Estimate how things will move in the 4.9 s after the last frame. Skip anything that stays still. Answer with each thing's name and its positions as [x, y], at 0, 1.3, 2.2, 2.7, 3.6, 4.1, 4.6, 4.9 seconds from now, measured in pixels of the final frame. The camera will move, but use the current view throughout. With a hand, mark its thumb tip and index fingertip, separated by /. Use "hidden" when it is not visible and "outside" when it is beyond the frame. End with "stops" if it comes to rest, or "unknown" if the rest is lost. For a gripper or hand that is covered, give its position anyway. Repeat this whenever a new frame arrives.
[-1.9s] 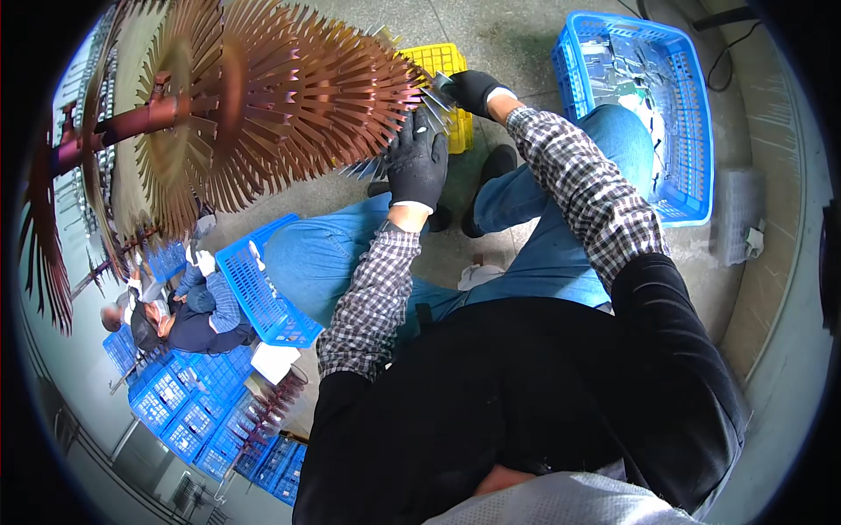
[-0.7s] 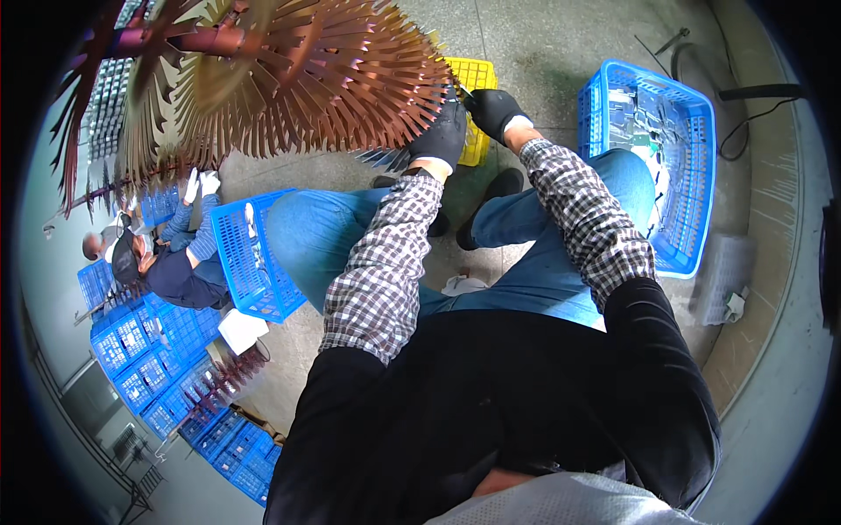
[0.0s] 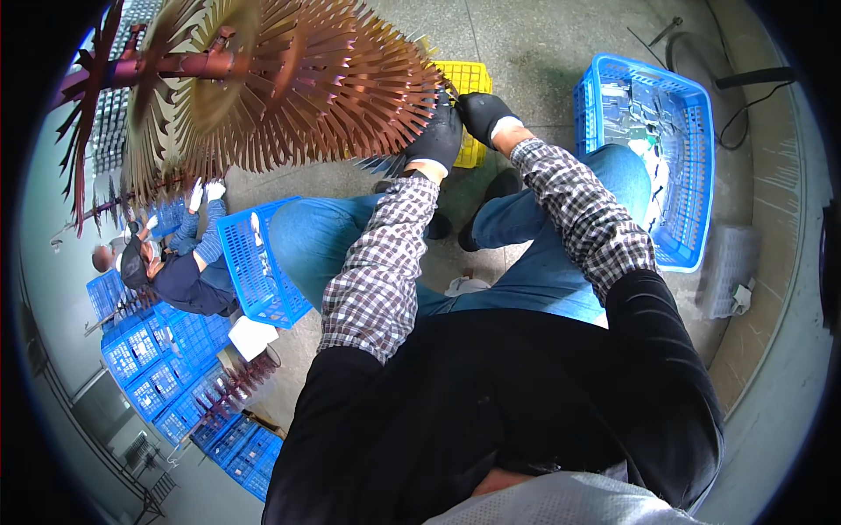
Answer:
copper-colored spoked rack: [269, 81] [269, 81] [269, 81] [269, 81] [269, 81] [258, 66] [299, 53] [323, 107]
thin metal plate: hidden [656, 130] [655, 120] [521, 95] [480, 39] [460, 64] [487, 72] [507, 108]
left hand: [453, 108]/[442, 90] [454, 175]/[449, 143] [460, 168]/[460, 140] [509, 124]/[526, 123] [271, 191]/[287, 163] [243, 149]/[250, 122] [270, 119]/[256, 112] [228, 155]/[241, 132]
right hand: [461, 113]/[465, 111] [654, 138]/[673, 123] [665, 130]/[663, 129] [548, 111]/[539, 94] [497, 67]/[465, 55] [472, 96]/[450, 74] [519, 85]/[502, 66] [516, 122]/[522, 118]

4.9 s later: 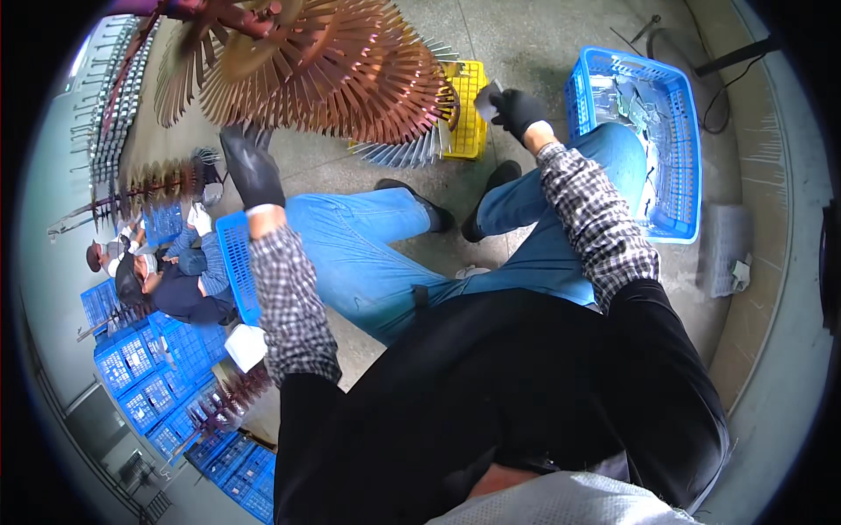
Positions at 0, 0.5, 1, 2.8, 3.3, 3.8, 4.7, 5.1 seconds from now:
thin metal plate: [488, 101] [474, 136] [485, 132] [457, 121] [445, 125] [447, 123] [448, 124] [454, 123]
left hand: [232, 129]/[245, 113] [464, 166]/[468, 160] [467, 160]/[462, 150] [431, 132]/[430, 120] [427, 128]/[427, 109] [431, 126]/[430, 106] stops
right hand: [496, 113]/[502, 109] [487, 138]/[487, 142] [489, 148]/[490, 150] [457, 136]/[464, 139] [452, 139]/[458, 137] [454, 136]/[462, 137] [454, 138]/[462, 138] [464, 133]/[475, 134]

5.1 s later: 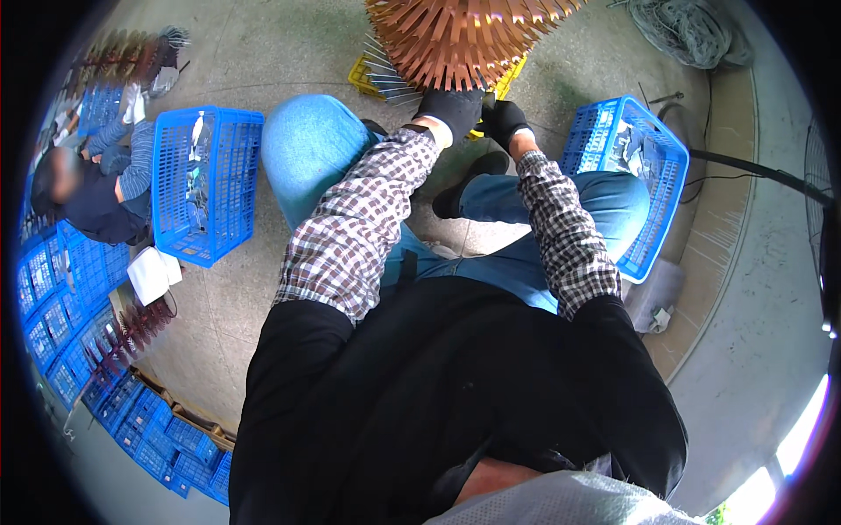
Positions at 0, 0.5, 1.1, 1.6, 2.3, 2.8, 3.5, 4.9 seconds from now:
left hand: [480, 88]/[488, 72] [481, 97]/[490, 82] [479, 100]/[484, 88] [482, 98]/[488, 80] [488, 97]/[490, 81] [485, 101]/[489, 91] [488, 102]/[489, 83] [474, 95]/[482, 81]
right hand: [484, 110]/[489, 115] [479, 109]/[487, 112] [483, 107]/[493, 113] [483, 118]/[490, 113] [487, 111]/[494, 114] [492, 118]/[496, 111] [495, 127]/[498, 115] [483, 110]/[489, 120]

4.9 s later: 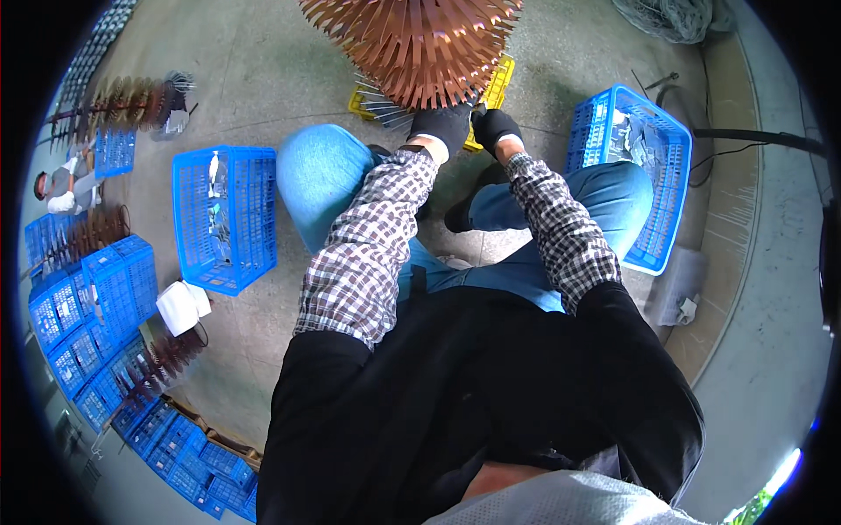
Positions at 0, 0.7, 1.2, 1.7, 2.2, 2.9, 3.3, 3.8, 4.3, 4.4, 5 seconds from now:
thin metal plate: hidden hidden hidden hidden [646, 154] [656, 148] [636, 142] [560, 135] [543, 114] [544, 116] [527, 118]
left hand: [467, 107]/[472, 93] [479, 99]/[480, 81] [471, 106]/[482, 93] [456, 117]/[462, 100] [454, 121]/[465, 96] [447, 125]/[454, 107] [505, 142]/[512, 128] [568, 137]/[560, 132] [523, 137]/[533, 114] [519, 137]/[531, 113] [505, 116]/[514, 103]
right hand: [479, 119]/[487, 127] [487, 125]/[489, 126] [473, 125]/[478, 126] [610, 95]/[601, 99] [631, 166]/[644, 153] [669, 173]/[660, 168] [652, 163]/[635, 162] [603, 161]/[591, 164] [569, 154]/[594, 130] [565, 154]/[590, 129] [535, 155]/[575, 125]

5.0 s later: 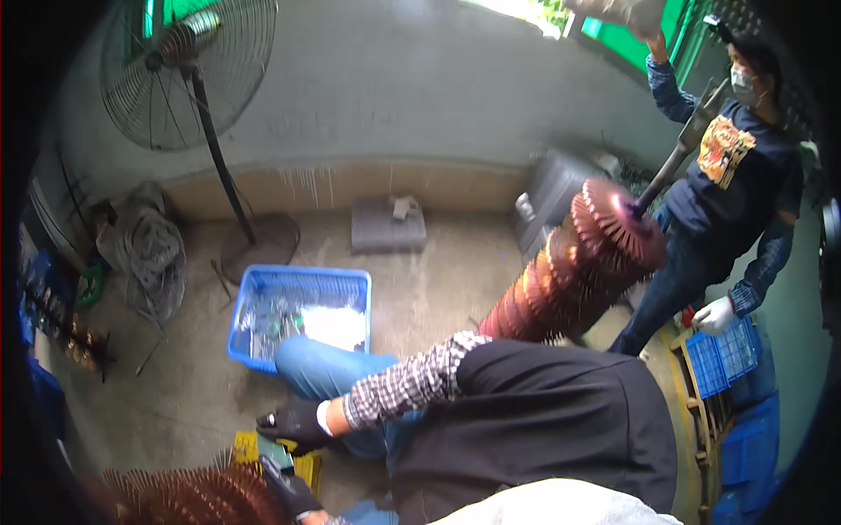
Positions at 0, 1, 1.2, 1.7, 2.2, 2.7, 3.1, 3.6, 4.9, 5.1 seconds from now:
thin metal plate: [275, 453] [282, 467] [295, 446] [306, 465] [318, 474] [310, 468] [289, 447] [289, 464] stops
left hand: [280, 463]/[270, 452] [273, 475]/[281, 471] [296, 481]/[287, 474] [298, 477]/[302, 469] [315, 484]/[313, 478] [309, 483]/[301, 475] [304, 484]/[295, 481] [306, 484]/[285, 483] [299, 483]/[281, 485] [294, 481]/[282, 483]
right hand: [298, 451]/[264, 428] [302, 461]/[296, 455] [321, 469]/[310, 470] [318, 464]/[314, 475] [321, 458]/[317, 470] [309, 457]/[316, 465] [294, 448]/[300, 446] [293, 462]/[303, 459] stops

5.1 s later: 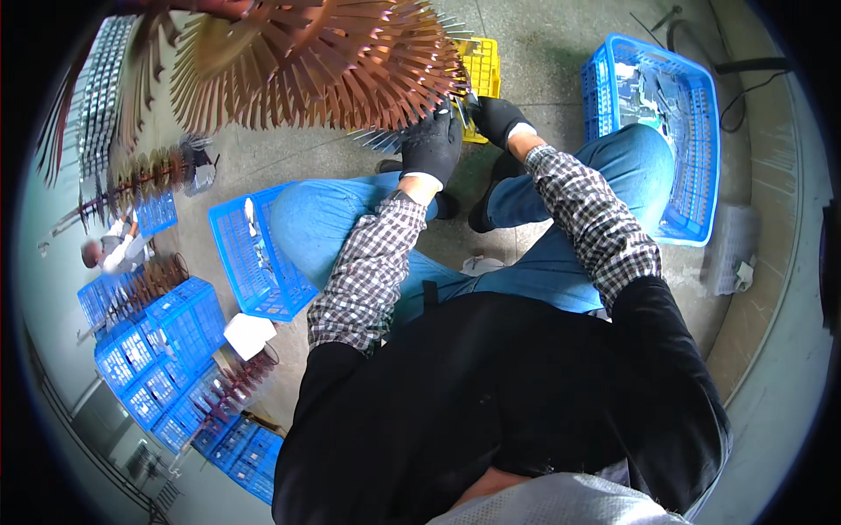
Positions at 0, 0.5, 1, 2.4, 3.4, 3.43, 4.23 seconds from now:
left hand: [457, 121]/[449, 103] [456, 107]/[454, 90] [458, 101]/[459, 83] [556, 116]/[543, 101] [608, 122]/[587, 88] [608, 123]/[586, 88] [611, 127]/[606, 91]

